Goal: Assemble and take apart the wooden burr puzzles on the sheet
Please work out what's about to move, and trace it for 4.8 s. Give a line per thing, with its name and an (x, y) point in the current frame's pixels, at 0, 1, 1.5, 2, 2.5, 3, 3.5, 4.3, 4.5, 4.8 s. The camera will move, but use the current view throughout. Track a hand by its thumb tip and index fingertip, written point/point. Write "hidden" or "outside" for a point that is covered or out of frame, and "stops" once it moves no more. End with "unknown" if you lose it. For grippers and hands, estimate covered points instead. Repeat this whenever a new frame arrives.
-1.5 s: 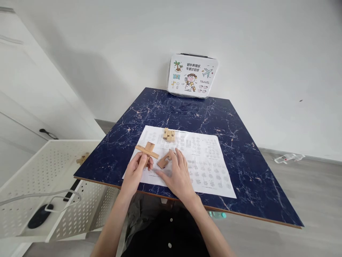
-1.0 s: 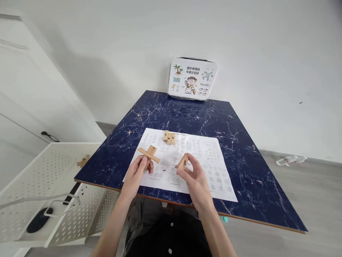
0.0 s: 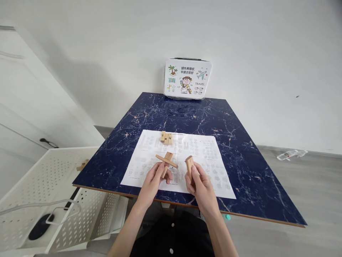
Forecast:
brown slotted wooden puzzle piece: (190, 166) (173, 170) (171, 171) (168, 172) (168, 170) (164, 170) (168, 171) (223, 152) (223, 152) (222, 148)
brown slotted wooden puzzle piece: (167, 161) (164, 161) (163, 163) (163, 163) (169, 171) (165, 172) (170, 171) (225, 152) (225, 152) (224, 150)
brown notched wooden puzzle piece: (168, 159) (169, 163) (168, 165) (166, 168) (168, 174) (164, 173) (169, 171) (223, 152) (223, 152) (222, 149)
left hand: (165, 164)/(171, 170) (165, 167)/(166, 178) (164, 169)/(160, 185) (162, 170)/(156, 188) (167, 169)/(167, 184) (153, 164)/(161, 178) (152, 164)/(161, 175) (166, 169)/(164, 181) (167, 170)/(164, 181) (169, 170)/(165, 182)
right hand: (192, 167)/(183, 164) (175, 170)/(172, 167) (173, 174)/(175, 169) (178, 172)/(172, 170) (177, 172)/(175, 172) (172, 176)/(167, 177) (177, 174)/(174, 186) (210, 161)/(208, 160) (211, 169)/(209, 168) (215, 161)/(217, 156)

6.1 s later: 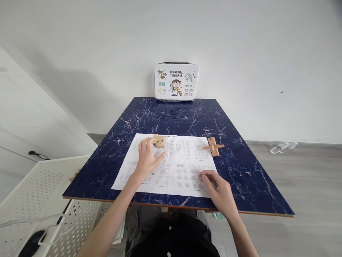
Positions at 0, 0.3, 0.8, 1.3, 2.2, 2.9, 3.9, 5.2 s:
pale notched wooden block: (156, 140) (160, 146) (168, 158) (178, 173) (169, 170) (167, 169) stops
pale notched wooden block: (159, 141) (161, 140) (170, 149) (181, 173) (178, 171) (178, 171) (178, 171) (170, 177)
pale notched wooden block: (162, 142) (164, 140) (173, 150) (185, 173) (185, 174) (186, 174) (185, 176) (189, 172)
left hand: (164, 152)/(157, 140) (170, 144)/(163, 132) (175, 153)/(176, 147) (189, 184)/(188, 163) (169, 176)/(170, 171) (166, 172)/(166, 167) (164, 171)/(161, 174) (171, 170)/(175, 188)
right hand: (203, 175)/(200, 176) (203, 175)/(199, 177) (203, 175)/(199, 177) (203, 174)/(199, 177) (185, 181)/(188, 166) (185, 182)/(188, 167) (185, 183)/(188, 168) (188, 180)/(192, 166)

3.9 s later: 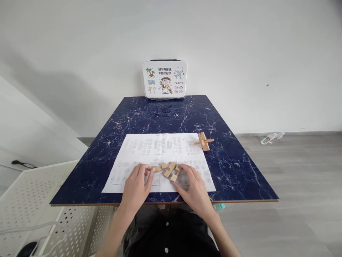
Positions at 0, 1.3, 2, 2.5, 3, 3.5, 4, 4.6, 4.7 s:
pale notched wooden block: (169, 170) (160, 176) (168, 174) (172, 176) (173, 177) (172, 178) (169, 181) (163, 180) (163, 181)
pale notched wooden block: (175, 173) (179, 170) (173, 171) (176, 172) (175, 175) (174, 174) (172, 175) (165, 175) (164, 176)
left hand: (155, 171)/(152, 174) (160, 169)/(166, 186) (171, 178)/(171, 167) (172, 181)/(172, 168) (174, 184)/(175, 171) (177, 186)/(181, 182) (171, 185)/(179, 180) (165, 186)/(170, 184) (165, 188)/(170, 185)
right hand: (176, 181)/(178, 166) (179, 178)/(183, 164) (170, 178)/(178, 168) (173, 180)/(183, 167) (172, 182)/(183, 167) (171, 179)/(181, 168) (173, 177)/(171, 170) (169, 181)/(165, 170) (168, 181)/(164, 170)

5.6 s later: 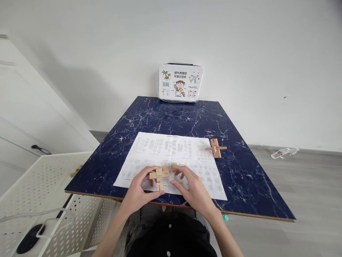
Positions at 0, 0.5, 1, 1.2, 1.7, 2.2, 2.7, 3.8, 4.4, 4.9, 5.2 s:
pale notched wooden block: (172, 167) (168, 167) (173, 166) (171, 173) (171, 172) (176, 173) (176, 175) (170, 179) (192, 162) (211, 156) (213, 153)
pale notched wooden block: (160, 179) (153, 172) (154, 173) (154, 174) (167, 174) (173, 177) (173, 179) (170, 181) (192, 162) (210, 157) (212, 154)
pale notched wooden block: (159, 173) (152, 168) (152, 168) (153, 169) (163, 169) (170, 172) (169, 174) (168, 179) (192, 162) (211, 156) (213, 153)
left hand: (164, 190)/(160, 169) (159, 180)/(152, 162) (160, 180)/(152, 161) (159, 182)/(152, 162) (172, 182)/(165, 162) (178, 184)/(173, 166) (176, 185)/(173, 168) (175, 193)/(170, 167) (172, 181)/(167, 159) (170, 174)/(169, 165) (170, 174)/(169, 167)
right hand: (174, 180)/(171, 167) (166, 171)/(168, 166) (177, 169)/(177, 168) (175, 175)/(172, 174) (178, 172)/(172, 170) (181, 174)/(173, 168) (179, 176)/(174, 169) (176, 177)/(182, 187) (196, 163)/(193, 175) (197, 165)/(195, 172) (198, 161)/(197, 158)

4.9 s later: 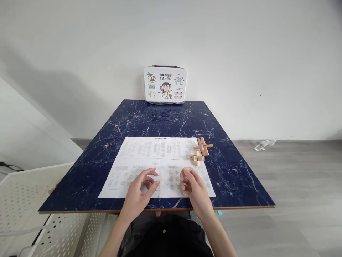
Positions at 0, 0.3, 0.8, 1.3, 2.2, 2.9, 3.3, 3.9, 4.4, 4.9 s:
brown slotted wooden puzzle piece: (203, 146) (203, 146) (203, 146) (203, 145) (156, 165) (155, 174) (156, 174) stops
brown slotted wooden puzzle piece: (205, 146) (205, 146) (205, 146) (205, 145) (154, 166) (151, 173) (151, 174) (152, 175) (149, 175) (145, 175)
brown notched wooden puzzle piece: (203, 146) (203, 146) (203, 146) (203, 145) (153, 167) (150, 175) stops
pale notched wooden block: (197, 158) (199, 155) (204, 155) stops
pale notched wooden block: (197, 158) (199, 155) (204, 155) stops
pale notched wooden block: (197, 158) (199, 155) (205, 155) stops
left hand: (159, 180)/(157, 171) (159, 180)/(158, 173) (159, 180)/(159, 174) (159, 180)/(159, 175) (160, 181)/(150, 155) (160, 184)/(153, 161) (162, 185)/(155, 161) (164, 189)/(158, 161) (156, 176)/(157, 174) (153, 174)/(154, 174)
right hand: (185, 168)/(183, 175) (186, 164)/(186, 160) (199, 165)/(199, 161) (210, 139)/(212, 141) (162, 160)/(161, 160) (159, 171)/(160, 169) (159, 175)/(159, 171) (157, 176)/(157, 163) (159, 175)/(154, 165) (157, 189)/(153, 160)

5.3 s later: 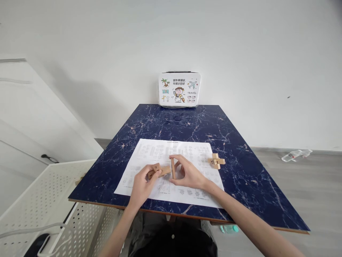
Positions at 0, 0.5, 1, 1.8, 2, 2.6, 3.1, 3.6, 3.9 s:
brown slotted wooden puzzle piece: (173, 168) (172, 170) (172, 170) (171, 168) (171, 168) (171, 168) (173, 166) (152, 153) (140, 149)
brown slotted wooden puzzle piece: (154, 170) (155, 165) (171, 167) (177, 164) (176, 163) (179, 168) (178, 166) (155, 152) (143, 147)
brown notched wooden puzzle piece: (162, 171) (149, 166) (162, 165) (144, 162) (152, 165) (162, 168) hidden hidden hidden
left hand: (160, 170)/(160, 171) (154, 164)/(153, 165) (170, 162)/(172, 162) (144, 156)/(147, 161) (156, 160)/(154, 163) (164, 163)/(161, 161) (182, 171)/(177, 157) (157, 156)/(155, 147) (146, 151)/(139, 143)
right hand: (169, 182)/(168, 158) (167, 181)/(167, 161) (167, 181)/(170, 153) (172, 177)/(175, 151) (173, 173)/(175, 149) (176, 179)/(175, 158) (176, 180)/(174, 152) (175, 182)/(174, 151) (175, 179)/(174, 152)

